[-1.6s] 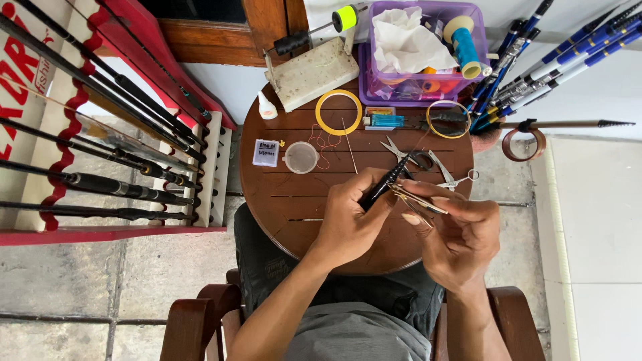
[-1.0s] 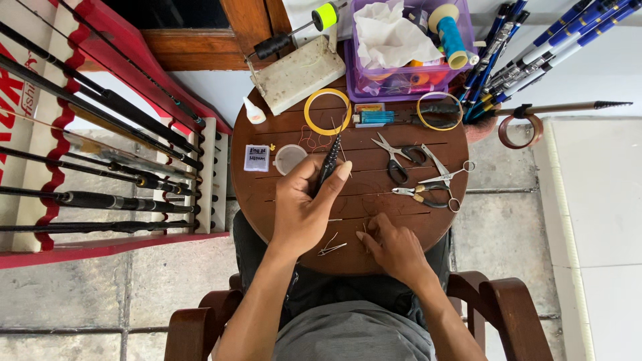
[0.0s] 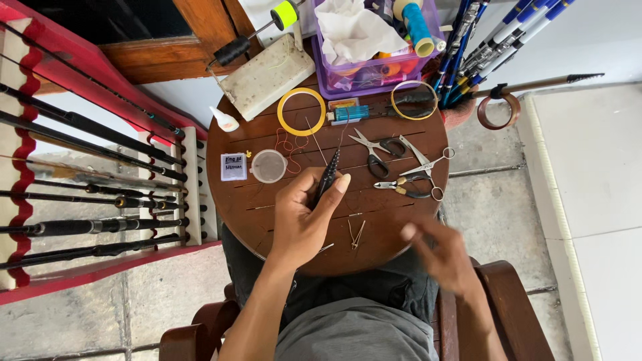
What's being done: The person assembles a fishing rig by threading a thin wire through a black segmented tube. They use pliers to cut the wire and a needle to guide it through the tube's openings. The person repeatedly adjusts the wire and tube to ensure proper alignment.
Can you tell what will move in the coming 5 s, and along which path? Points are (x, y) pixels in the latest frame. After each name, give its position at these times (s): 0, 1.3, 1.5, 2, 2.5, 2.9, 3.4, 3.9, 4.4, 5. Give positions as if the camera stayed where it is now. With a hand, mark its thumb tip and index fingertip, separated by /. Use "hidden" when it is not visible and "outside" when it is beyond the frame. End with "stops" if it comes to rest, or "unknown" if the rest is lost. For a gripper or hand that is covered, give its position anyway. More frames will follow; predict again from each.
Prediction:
black and blue telescopic fishing rod: (326, 179) (298, 189) (305, 190) (332, 196) (318, 193) (309, 190) (304, 188) (303, 187) (309, 190) (314, 195)
cutting pliers with black and yellow handles: (400, 186) (410, 152) (426, 145) (380, 175) (382, 180) (467, 128) (438, 142) (460, 137) (429, 151) (385, 176)
left hand: (345, 180)/(344, 185) (322, 189)/(322, 191) (327, 192)/(327, 194) (353, 199)/(353, 194) (342, 193)/(344, 193) (331, 190)/(336, 179) (324, 188)/(329, 177) (323, 188)/(328, 175) (329, 195)/(331, 202) (335, 203)/(336, 211)
right hand: (402, 227)/(401, 227) (435, 169)/(434, 151) (448, 166)/(446, 147) (411, 189)/(397, 171) (414, 200)/(399, 184) (453, 172)/(447, 146) (471, 166)/(462, 149) (477, 167)/(472, 150) (439, 183)/(421, 169) (433, 188)/(413, 177)

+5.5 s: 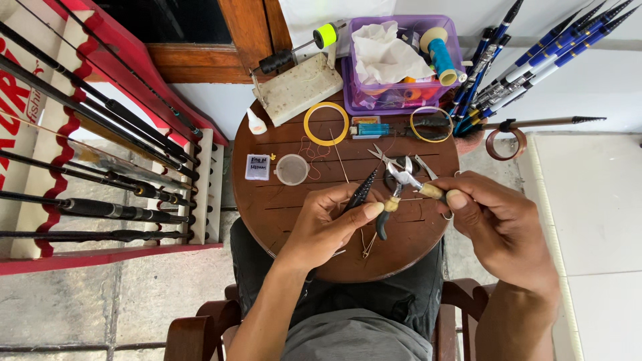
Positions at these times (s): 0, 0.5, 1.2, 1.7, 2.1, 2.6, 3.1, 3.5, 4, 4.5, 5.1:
black and blue telescopic fishing rod: (357, 198) (338, 203) (341, 195) (360, 197) (347, 193) (333, 189) (344, 195) (308, 189) (256, 200) (253, 200) (264, 202)
cutting pliers with black and yellow handles: (405, 187) (438, 153) (445, 165) (399, 200) (401, 214) (402, 227) (412, 208) (414, 209) (408, 205) stops
left hand: (376, 208)/(381, 211) (358, 212)/(360, 215) (363, 203)/(368, 194) (380, 208)/(380, 211) (368, 202)/(369, 205) (353, 197)/(353, 198) (362, 204)/(358, 212) (328, 198)/(329, 201) (280, 206)/(286, 205) (275, 204)/(280, 203) (285, 209)/(290, 209)
right hand: (451, 198)/(430, 187) (466, 179)/(456, 159) (470, 199)/(463, 165) (427, 223)/(414, 198) (435, 224)/(417, 205) (440, 220)/(417, 213) (456, 209)/(429, 200) (440, 194)/(421, 190) (432, 198)/(419, 201) (422, 208)/(421, 205) (409, 198)/(414, 199)

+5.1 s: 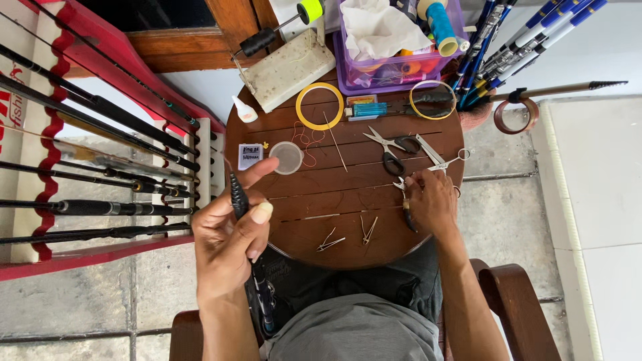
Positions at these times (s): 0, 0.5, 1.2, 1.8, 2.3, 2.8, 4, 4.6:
black and blue telescopic fishing rod: (240, 203) (271, 192) (260, 188) (257, 186) (270, 185) (289, 180) (245, 180) (231, 177)
cutting pliers with black and yellow handles: (404, 191) (403, 191) (404, 192) (404, 192) (400, 188) (406, 211) (422, 201) (432, 201)
left hand: (262, 209)/(268, 208) (282, 199)/(285, 198) (280, 190)/(282, 196) (277, 189)/(280, 194) (291, 186)/(294, 187) (311, 181)/(312, 184) (266, 175)/(269, 180) (249, 175)/(254, 178)
right hand: (409, 181)/(415, 182) (404, 167)/(407, 172) (357, 267)/(357, 254) (400, 235)/(400, 227) (397, 185)/(399, 179) (381, 178)/(376, 166) (427, 204)/(429, 204) (415, 214)/(442, 212)

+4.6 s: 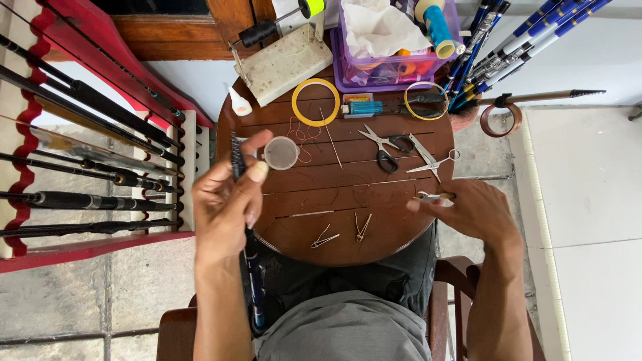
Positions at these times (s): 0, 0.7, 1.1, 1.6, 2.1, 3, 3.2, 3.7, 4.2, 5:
black and blue telescopic fishing rod: (239, 168) (297, 176) (344, 187) (343, 185) (345, 188) (329, 185) (341, 186) (351, 185) (350, 181) (329, 178)
cutting pliers with black and yellow handles: (431, 199) (408, 178) (390, 177) (388, 176) (378, 169) (386, 188) (390, 187) (387, 183) (382, 178) (367, 185)
left hand: (258, 167)/(262, 170) (318, 181)/(323, 169) (363, 195)/(375, 189) (362, 195)/(370, 183) (363, 197)/(374, 190) (346, 196)/(353, 202) (358, 198)/(362, 204) (370, 195)/(370, 197) (369, 188)/(374, 181) (352, 184)/(354, 186)
right hand: (414, 211)/(439, 209) (426, 170)/(428, 174) (408, 167)/(399, 168) (407, 165)/(404, 164) (393, 170)/(392, 168) (404, 181)/(396, 178) (409, 179)/(400, 174) (405, 180)/(396, 171) (394, 180)/(391, 168) (390, 176)/(396, 190)

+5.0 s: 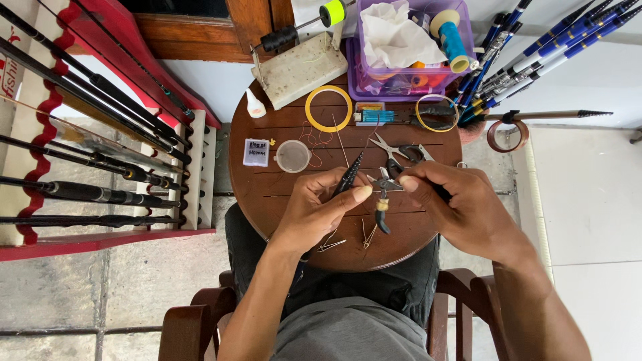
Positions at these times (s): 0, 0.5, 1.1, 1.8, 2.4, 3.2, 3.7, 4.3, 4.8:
black and blue telescopic fishing rod: (344, 183) (342, 185) (341, 187) (323, 185) (326, 184) (288, 178) (301, 180) (325, 187) (329, 187)
cutting pliers with black and yellow handles: (383, 191) (394, 208) (403, 190) (398, 197) (394, 194) (389, 189) stops
left hand: (366, 189)/(368, 192) (363, 195)/(364, 197) (361, 197)/(359, 198) (343, 193)/(341, 193) (349, 191)/(346, 194) (307, 186)/(313, 181) (322, 189)/(326, 184) (352, 194)/(349, 189) (345, 202)/(320, 197)
right hand: (405, 183)/(409, 197) (412, 189)/(420, 205) (424, 175)/(410, 191) (405, 188)/(403, 183) (380, 184)/(360, 184) (533, 183)/(529, 193) (559, 175)/(563, 172) (380, 204)/(374, 199) (414, 206)/(418, 211)

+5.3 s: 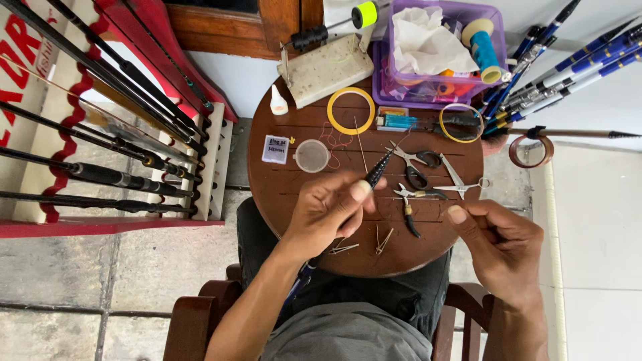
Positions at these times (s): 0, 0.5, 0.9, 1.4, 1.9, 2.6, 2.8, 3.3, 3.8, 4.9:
black and blue telescopic fishing rod: (369, 180) (378, 179) (379, 180) (374, 183) (376, 186) (382, 184) (379, 183) (390, 188) (397, 188) (394, 192)
left hand: (367, 194)/(383, 185) (367, 187)/(388, 193) (375, 195)/(381, 195) (366, 187)/(385, 194) (366, 188)/(390, 193) (377, 195)/(385, 199) (380, 197)/(382, 191) (390, 205)/(385, 201) (391, 203)/(391, 203) (400, 213)/(402, 197)
right hand: (453, 214)/(453, 219) (461, 212)/(461, 219) (466, 214)/(467, 215) (467, 215)/(467, 223) (472, 216)/(472, 218) (468, 214)/(469, 219) (471, 215)/(472, 217) (465, 216)/(462, 216) (464, 215)/(461, 215) (448, 207)/(444, 203)

